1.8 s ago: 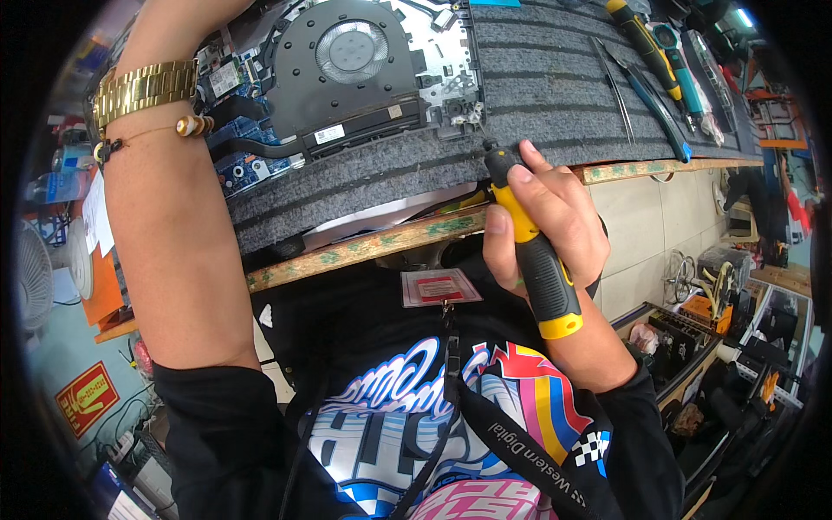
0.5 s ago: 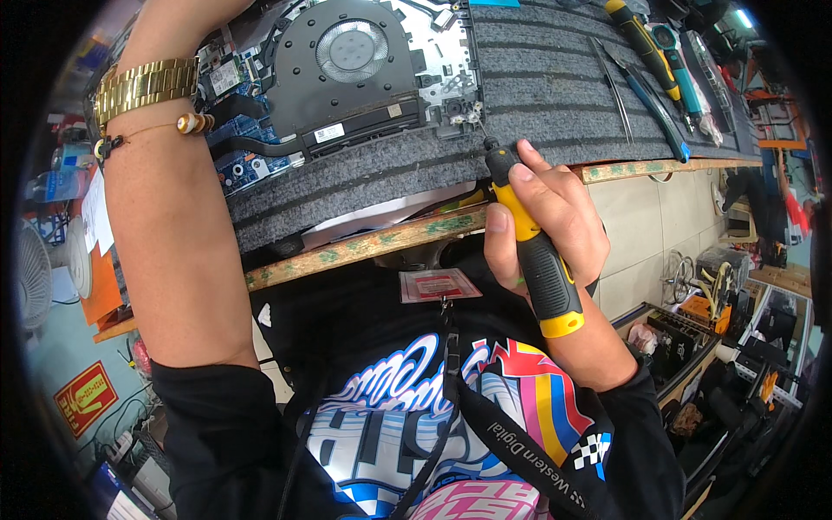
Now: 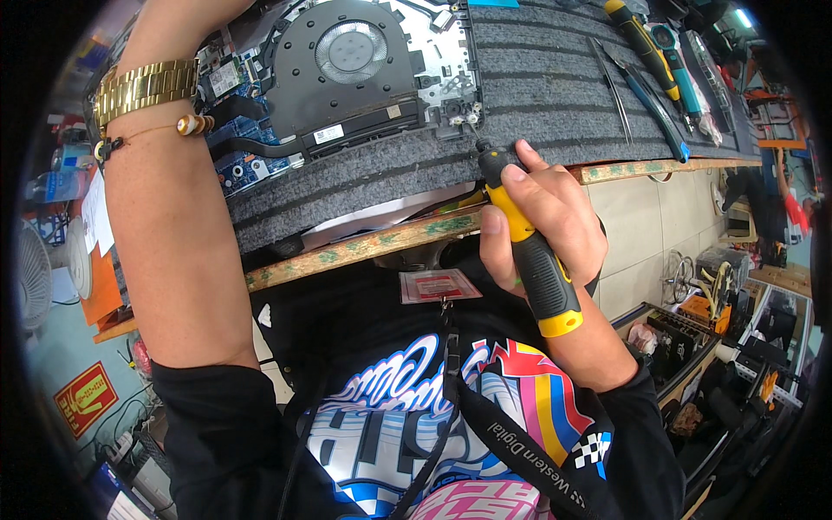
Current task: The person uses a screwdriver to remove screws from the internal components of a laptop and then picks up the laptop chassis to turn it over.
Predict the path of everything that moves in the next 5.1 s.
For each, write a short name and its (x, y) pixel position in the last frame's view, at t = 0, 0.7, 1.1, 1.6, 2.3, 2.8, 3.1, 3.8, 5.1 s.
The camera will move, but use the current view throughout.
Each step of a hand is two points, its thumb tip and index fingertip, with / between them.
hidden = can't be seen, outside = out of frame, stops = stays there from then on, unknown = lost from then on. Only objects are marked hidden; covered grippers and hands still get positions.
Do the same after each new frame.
yellow and black electric screwdriver: (529, 242) (534, 241) (535, 240) (537, 239) (600, 214) (611, 149) (602, 155) (600, 160) (599, 163)
right hand: (486, 201)/(502, 172) (495, 194)/(509, 163) (492, 199)/(511, 168) (493, 195)/(511, 164) (529, 181)/(554, 141) (521, 117)/(536, 115) (519, 120)/(531, 117) (511, 125)/(526, 119) (506, 129)/(520, 120)

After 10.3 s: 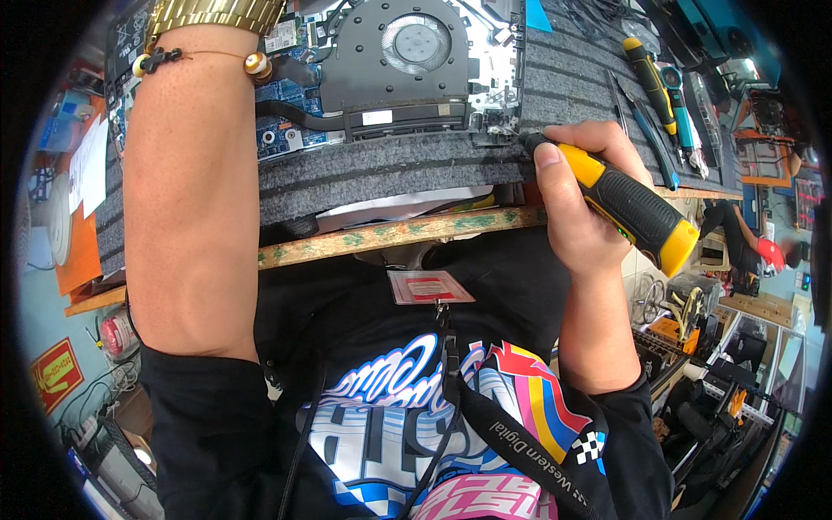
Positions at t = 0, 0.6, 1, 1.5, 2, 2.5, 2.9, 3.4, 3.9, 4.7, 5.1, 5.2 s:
yellow and black electric screwdriver: (611, 188) (612, 191) (612, 191) (621, 187) (635, 140) (620, 121) (617, 115) (614, 114) (609, 107) stops
right hand: (537, 148)/(553, 140) (537, 148)/(551, 141) (538, 149)/(552, 142) (554, 149)/(564, 142) (564, 114)/(570, 110) (541, 104)/(547, 106) (538, 102)/(544, 108) (531, 99)/(540, 107) (527, 101)/(539, 111) (522, 101)/(533, 106) stops

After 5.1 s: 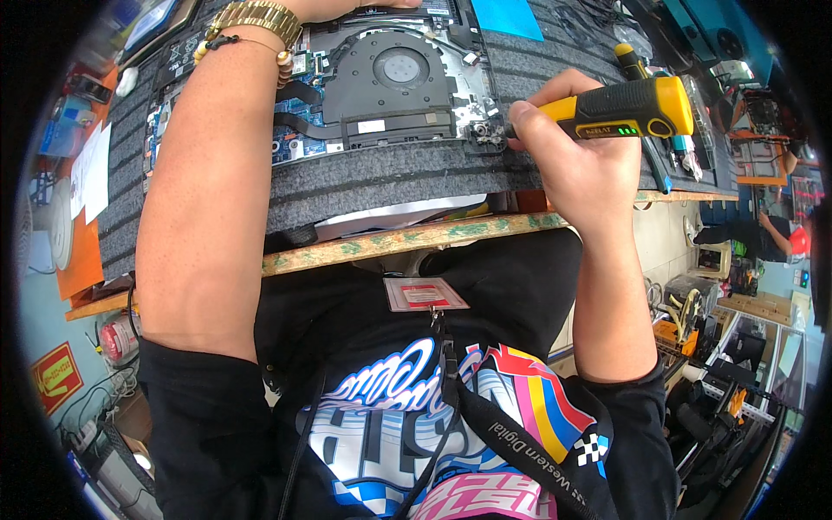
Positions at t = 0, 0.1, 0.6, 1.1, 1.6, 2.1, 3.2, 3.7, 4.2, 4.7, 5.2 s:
yellow and black electric screwdriver: (598, 110) (598, 112) (600, 113) (602, 116) (601, 117) (601, 118) hidden (601, 131) (599, 127) (596, 126) (593, 137)

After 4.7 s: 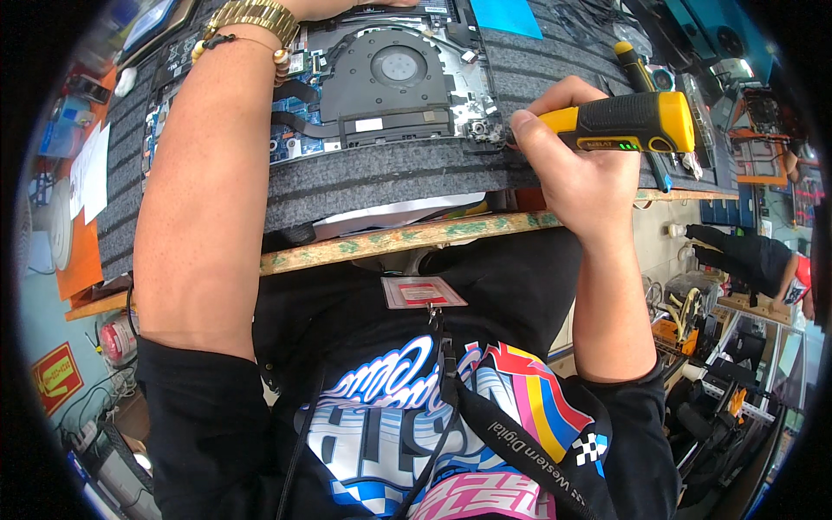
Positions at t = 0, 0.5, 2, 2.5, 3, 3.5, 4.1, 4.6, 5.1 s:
yellow and black electric screwdriver: (595, 123) (593, 135) (604, 139) (596, 141) (621, 179) (613, 183) (630, 190) (618, 200) (617, 203)
opened Lenovo laptop chassis: (320, 69) (320, 69) hidden (321, 72) (332, 51) (363, 19) (406, 18) (407, 10) (409, 5)
right hand: (517, 119)/(527, 125) (511, 125)/(527, 134) (522, 119)/(536, 129) (512, 123)/(531, 134) (562, 149)/(571, 146) (568, 173)/(582, 149) (563, 172)/(579, 150) (552, 169)/(570, 154) (550, 170)/(569, 157)

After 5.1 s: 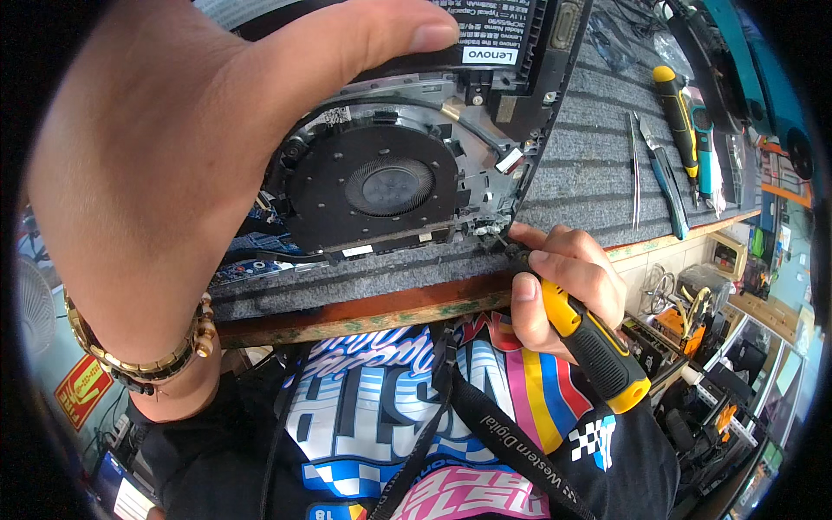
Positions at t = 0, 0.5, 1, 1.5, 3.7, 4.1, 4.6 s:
yellow and black electric screwdriver: (575, 326) (565, 332) (559, 339) (564, 338) (558, 340) (547, 345) (544, 349)
opened Lenovo laptop chassis: (307, 138) (304, 141) (296, 139) (303, 125) (298, 123) (299, 126) (298, 134)
left hand: (298, 86)/(389, 14) (264, 80)/outside (204, 66)/outside (266, 43)/outside (289, 41)/outside (313, 55)/outside (342, 72)/outside
right hand: (513, 272)/(537, 262) (507, 274)/(532, 265) (503, 277)/(527, 272) (509, 274)/(531, 267) (506, 276)/(529, 269) (497, 273)/(522, 270) (493, 269)/(516, 269)

